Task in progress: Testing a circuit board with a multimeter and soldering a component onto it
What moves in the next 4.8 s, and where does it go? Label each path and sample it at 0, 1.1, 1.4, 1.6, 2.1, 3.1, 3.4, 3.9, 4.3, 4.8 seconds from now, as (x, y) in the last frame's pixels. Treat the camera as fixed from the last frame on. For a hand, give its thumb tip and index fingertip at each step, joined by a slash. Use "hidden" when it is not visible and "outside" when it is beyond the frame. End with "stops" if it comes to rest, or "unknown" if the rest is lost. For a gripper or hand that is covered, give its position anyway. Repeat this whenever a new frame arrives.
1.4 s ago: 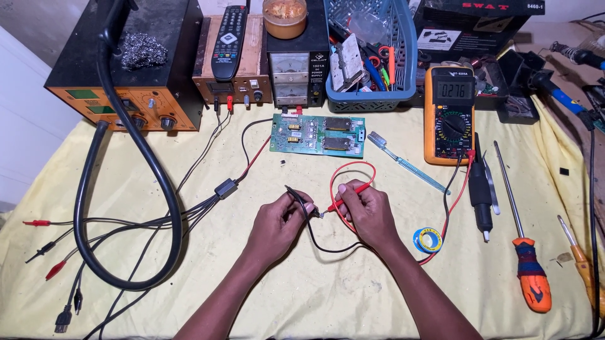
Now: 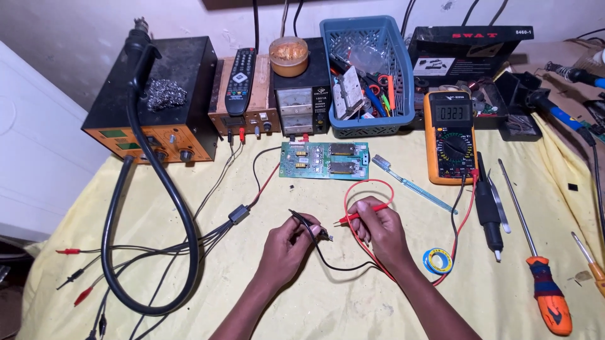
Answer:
black multimeter probe: (310, 226) (379, 212) stops
red multimeter probe: (363, 213) (401, 194) (404, 193) (407, 193) (409, 191) (407, 190) stops
left hand: (317, 227)/(320, 228) (334, 243)/(331, 242) (328, 241)/(329, 241) (307, 220)/(309, 219) (343, 192)/(342, 186) (357, 166)/(355, 164) (361, 164)/(357, 163) (342, 243)/(341, 236) (324, 246)/(322, 242) (348, 169)/(348, 165)
right hand: (360, 203)/(348, 213) (387, 198)/(379, 202) (390, 195)/(382, 199) (391, 193)/(383, 197) (393, 192)/(387, 196) (391, 190)/(386, 196) stops

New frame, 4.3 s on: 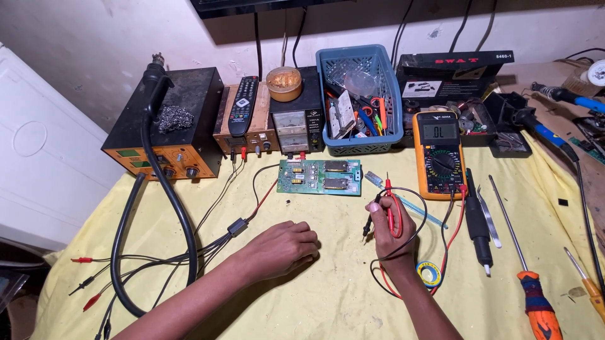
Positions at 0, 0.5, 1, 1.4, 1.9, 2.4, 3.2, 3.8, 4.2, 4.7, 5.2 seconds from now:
left hand: (316, 257)/(315, 253) (342, 184)/(341, 180) (350, 177)/(348, 175) (352, 176)/(349, 174) (352, 176)/(350, 172) (351, 179)/(350, 173) (354, 178)/(353, 175) (353, 180)/(355, 166) (324, 214)/(325, 198) (330, 257)/(336, 252) (332, 260)/(332, 255)

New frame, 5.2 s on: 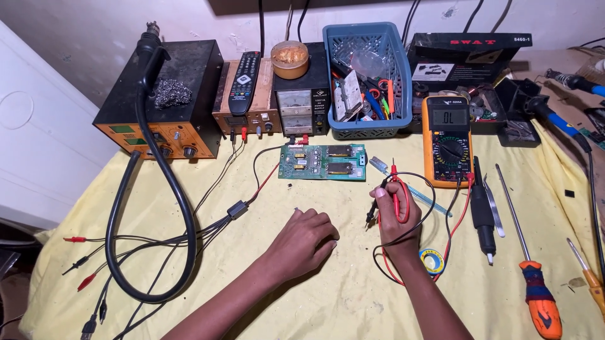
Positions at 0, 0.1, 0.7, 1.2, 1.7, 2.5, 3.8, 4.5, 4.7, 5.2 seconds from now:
black multimeter probe: (372, 209) (372, 209) (371, 210) (360, 212) (325, 212) (311, 217) (316, 221) stops
red multimeter probe: (395, 190) (395, 190) (394, 190) (382, 196) (369, 200) (410, 242) (369, 251) stops
left hand: (333, 245)/(333, 240) (333, 244)/(333, 241) (336, 243)/(333, 244) (344, 230)/(343, 220) (335, 223)/(339, 217) (322, 224)/(320, 226) (326, 229)/(324, 231) stops
right hand: (380, 187)/(374, 195) (380, 187)/(375, 195) (378, 189)/(375, 197) (362, 197)/(360, 197) (350, 208)/(344, 194) (407, 233)/(396, 235) (361, 248)/(353, 249) stops

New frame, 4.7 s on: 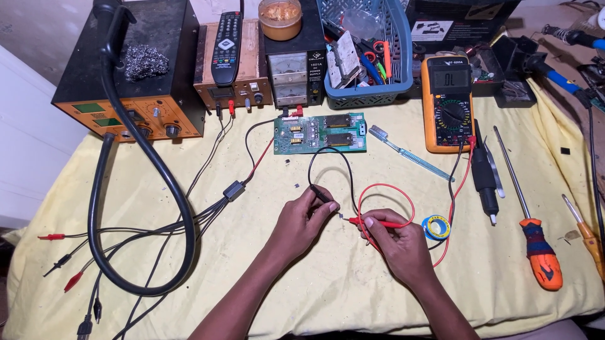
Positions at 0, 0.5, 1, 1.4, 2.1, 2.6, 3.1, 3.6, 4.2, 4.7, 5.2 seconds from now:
red multimeter probe: (376, 223) (374, 223) (374, 223) (375, 222) (377, 222) (377, 222) (376, 223) (380, 216) (372, 202) stops
right hand: (368, 220)/(360, 223) (366, 221)/(358, 224) (365, 221)/(356, 224) (367, 219)/(359, 223) (369, 219)/(361, 223) (370, 219)/(361, 222) (366, 221)/(357, 223) (373, 212)/(361, 216) (370, 194)/(360, 203) stops

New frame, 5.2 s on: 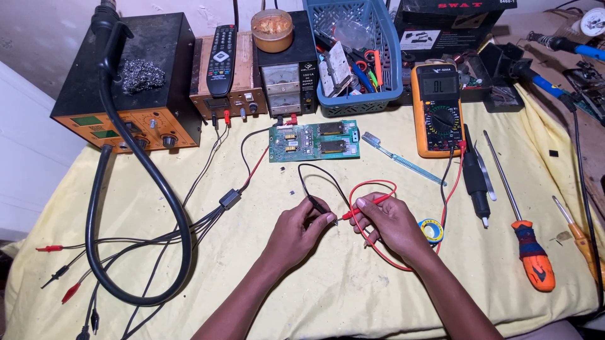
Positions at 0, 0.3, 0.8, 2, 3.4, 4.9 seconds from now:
black multimeter probe: (319, 206) (319, 206) (319, 205) (316, 204) (312, 203) (386, 215)
red multimeter probe: (366, 207) (366, 207) (366, 206) (366, 206) (367, 209) (403, 200)
right hand: (358, 200)/(351, 209) (358, 200)/(351, 209) (358, 200)/(352, 209) (358, 201)/(352, 209) (361, 202)/(352, 208) (397, 202)/(386, 199)

